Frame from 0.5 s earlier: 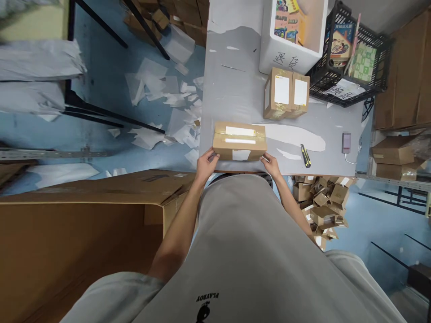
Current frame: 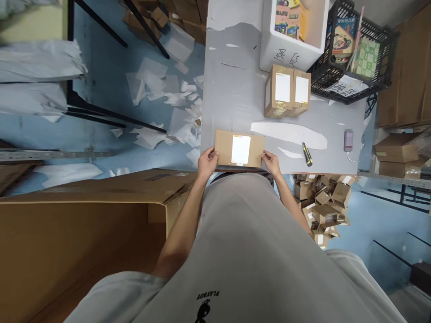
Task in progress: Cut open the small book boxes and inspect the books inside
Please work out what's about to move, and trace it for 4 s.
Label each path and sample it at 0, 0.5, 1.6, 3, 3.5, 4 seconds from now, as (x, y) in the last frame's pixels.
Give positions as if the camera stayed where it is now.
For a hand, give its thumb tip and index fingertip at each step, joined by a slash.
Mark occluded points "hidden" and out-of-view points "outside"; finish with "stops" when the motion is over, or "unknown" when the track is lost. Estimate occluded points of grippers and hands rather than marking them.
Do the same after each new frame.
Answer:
small taped cardboard box: (239, 149) (251, 147) (253, 142) (258, 142) (248, 147) (273, 144)
left hand: (217, 153)/(217, 147) (240, 157)/(244, 152) (239, 157)/(238, 143) (235, 143)/(235, 141) (230, 152)/(229, 146) (273, 170)/(281, 163)
right hand: (259, 153)/(259, 151) (275, 150)/(273, 149) (253, 148)/(266, 134) (276, 146)/(277, 139) (267, 148)/(264, 146) unknown

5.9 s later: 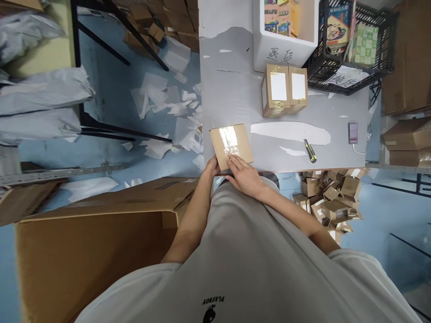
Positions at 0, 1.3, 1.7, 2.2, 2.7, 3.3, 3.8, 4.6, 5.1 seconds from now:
small taped cardboard box: (231, 146) (276, 149) (286, 149) (291, 148) (295, 148) stops
yellow and black utility knife: (310, 151) (310, 151) (310, 151) (307, 146) (323, 135) (294, 149) (293, 152) (289, 154) (314, 145)
left hand: (223, 153)/(226, 152) (254, 139)/(253, 143) (270, 158)/(266, 149) (276, 160)/(271, 152) (281, 159)/(276, 154) (288, 161)/(278, 151) (288, 161)/(280, 149) stops
right hand: (225, 176)/(224, 161) (304, 143)/(292, 152) (310, 150)/(301, 154) (305, 146)/(306, 143) (320, 133)/(321, 129) (299, 152)/(288, 147) (297, 152)/(283, 153) (294, 153)/(283, 155) (320, 144)/(308, 146)

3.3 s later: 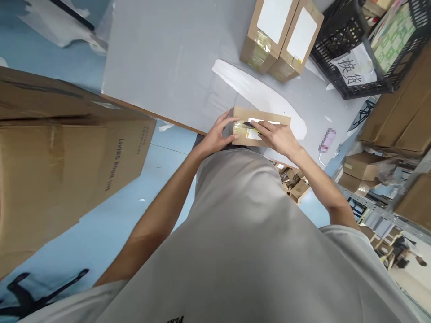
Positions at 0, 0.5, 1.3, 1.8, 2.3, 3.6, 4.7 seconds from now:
small taped cardboard box: (259, 127) (256, 127) (257, 127) (258, 127) (257, 128) (211, 109) (237, 104)
yellow and black utility knife: (256, 127) (252, 130) (246, 129) (282, 134) (289, 134) (273, 129) (263, 128)
left hand: (241, 138)/(236, 121) (239, 138)/(240, 119) (240, 137)/(241, 123) (241, 138)/(241, 124) (240, 130)/(235, 120) (184, 73)/(169, 78) (219, 83)/(220, 77)
right hand: (261, 133)/(250, 122) (257, 132)/(241, 125) (253, 132)/(240, 128) (289, 136)/(276, 135) (298, 137)/(283, 133) (268, 129)/(266, 120) (256, 125)/(266, 115)

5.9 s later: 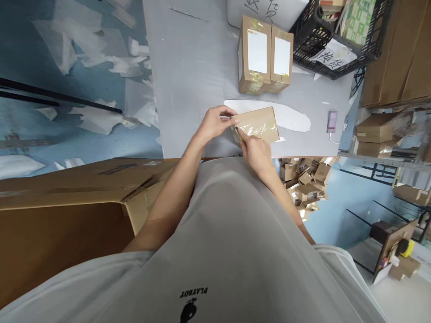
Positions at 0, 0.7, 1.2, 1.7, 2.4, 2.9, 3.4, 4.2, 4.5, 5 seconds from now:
yellow and black utility knife: (241, 137) (244, 139) (239, 138) (241, 143) (263, 147) (276, 150) (275, 154) stops
left hand: (241, 122)/(236, 117) (238, 120)/(235, 117) (239, 120)/(235, 117) (238, 120)/(236, 118) (240, 117)/(235, 116) (234, 140)/(233, 112) (230, 136)/(238, 115) (235, 155)/(232, 135) (238, 153)/(235, 134) (237, 155)/(229, 137)
right hand: (243, 142)/(238, 130) (246, 147)/(241, 134) (243, 142)/(237, 130) (247, 150)/(240, 140) (258, 147)/(258, 133) (277, 139)/(270, 145) (276, 146)/(269, 150) stops

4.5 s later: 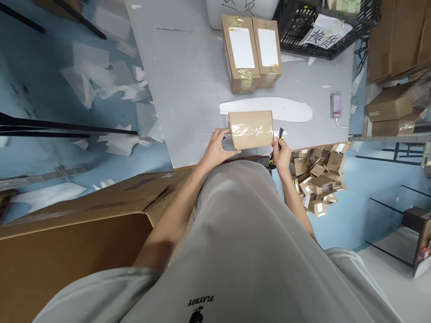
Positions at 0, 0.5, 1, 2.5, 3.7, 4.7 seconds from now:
small taped cardboard box: (251, 130) (249, 131) (246, 129) (241, 131) (255, 133) (253, 132)
yellow and black utility knife: (277, 147) (276, 146) (276, 153) (271, 151) (283, 141) (244, 133)
left hand: (239, 151)/(233, 134) (238, 154)/(228, 138) (266, 137)/(266, 129) (257, 135)/(257, 129) (233, 138)/(233, 127) (235, 139)/(236, 127)
right hand: (276, 138)/(270, 146) (274, 138)/(269, 146) (274, 148)/(279, 137) (268, 151)/(270, 145) (278, 136)/(279, 144) (243, 135)/(246, 133)

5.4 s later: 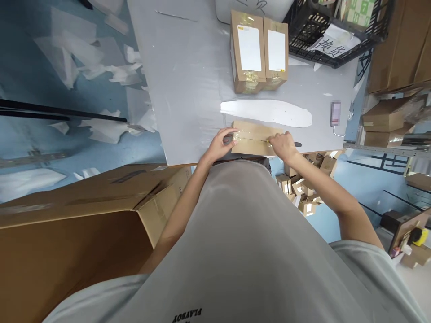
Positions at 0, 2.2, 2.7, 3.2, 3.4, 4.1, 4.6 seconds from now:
small taped cardboard box: (258, 139) (259, 134) (264, 130) stops
yellow and black utility knife: (273, 141) (288, 125) (293, 132) (258, 147) (256, 144) (254, 150) (254, 148)
left hand: (238, 141)/(238, 132) (246, 137)/(240, 129) (248, 124)/(245, 119) (251, 127)/(247, 122) stops
right hand: (274, 141)/(270, 143) (283, 124)/(281, 126) (286, 132)/(290, 130) (257, 150)/(255, 145) (254, 147)/(252, 141) (253, 151)/(253, 146) (257, 155)/(257, 147)

